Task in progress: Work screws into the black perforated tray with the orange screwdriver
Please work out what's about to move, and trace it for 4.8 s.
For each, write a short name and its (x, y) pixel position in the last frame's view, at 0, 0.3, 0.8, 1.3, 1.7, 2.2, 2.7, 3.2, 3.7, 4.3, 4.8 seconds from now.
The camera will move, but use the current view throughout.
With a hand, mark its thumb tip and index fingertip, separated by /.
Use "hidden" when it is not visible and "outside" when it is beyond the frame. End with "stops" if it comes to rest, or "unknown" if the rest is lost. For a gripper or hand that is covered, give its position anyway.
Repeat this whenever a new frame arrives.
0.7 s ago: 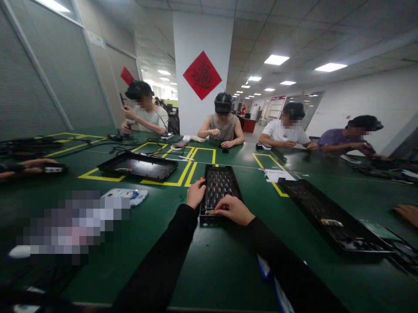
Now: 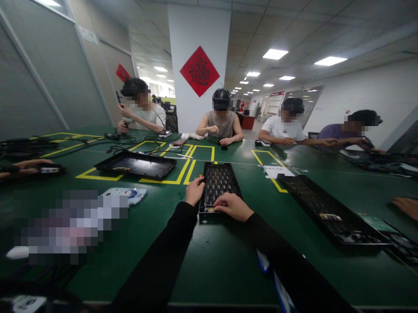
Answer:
left hand: (203, 183)/(204, 178) (202, 183)/(204, 178) (203, 183)/(204, 178) (203, 183)/(204, 178) (203, 183)/(204, 178) (203, 183)/(204, 178) (202, 183)/(204, 178) (202, 183)/(204, 177) (202, 183)/(204, 178) (200, 181)/(202, 178) (200, 186)/(198, 185)

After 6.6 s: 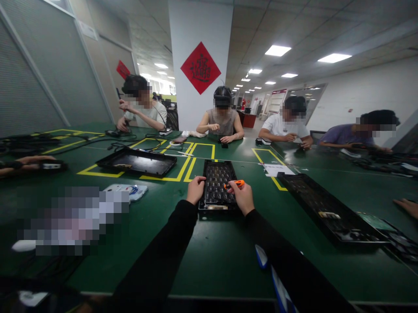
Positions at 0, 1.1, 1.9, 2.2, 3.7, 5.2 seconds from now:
orange screwdriver: (234, 184) (231, 185) (234, 184) (238, 183) (230, 187) (219, 178)
right hand: (233, 182)/(231, 185) (229, 183)/(227, 185) (234, 181)/(232, 183) (240, 180)/(234, 184) (228, 183)/(227, 189) (211, 186)/(215, 181)

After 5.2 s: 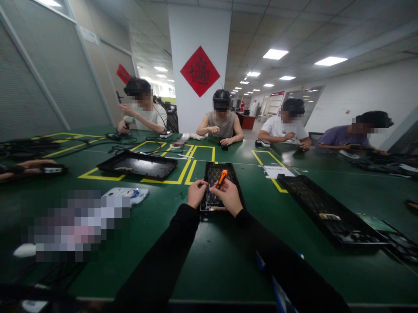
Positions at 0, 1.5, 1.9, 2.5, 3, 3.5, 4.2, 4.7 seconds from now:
left hand: (205, 185)/(207, 184) (205, 186)/(207, 184) (208, 188)/(209, 187) (214, 201)/(213, 201) (214, 201)/(215, 200) (215, 201)/(212, 201) (214, 199)/(214, 199) (210, 196)/(213, 199)
right hand: (212, 189)/(216, 184) (217, 191)/(220, 179) (221, 188)/(220, 181) (219, 189)/(217, 180) stops

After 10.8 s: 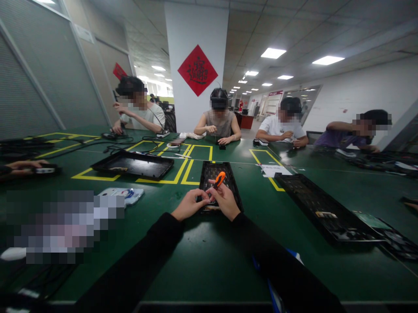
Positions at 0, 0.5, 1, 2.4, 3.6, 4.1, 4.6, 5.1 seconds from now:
left hand: (210, 200)/(208, 201) (209, 201)/(208, 200) (209, 201)/(209, 201) (200, 181)/(203, 191) (198, 179)/(197, 181) (201, 181)/(195, 186) stops

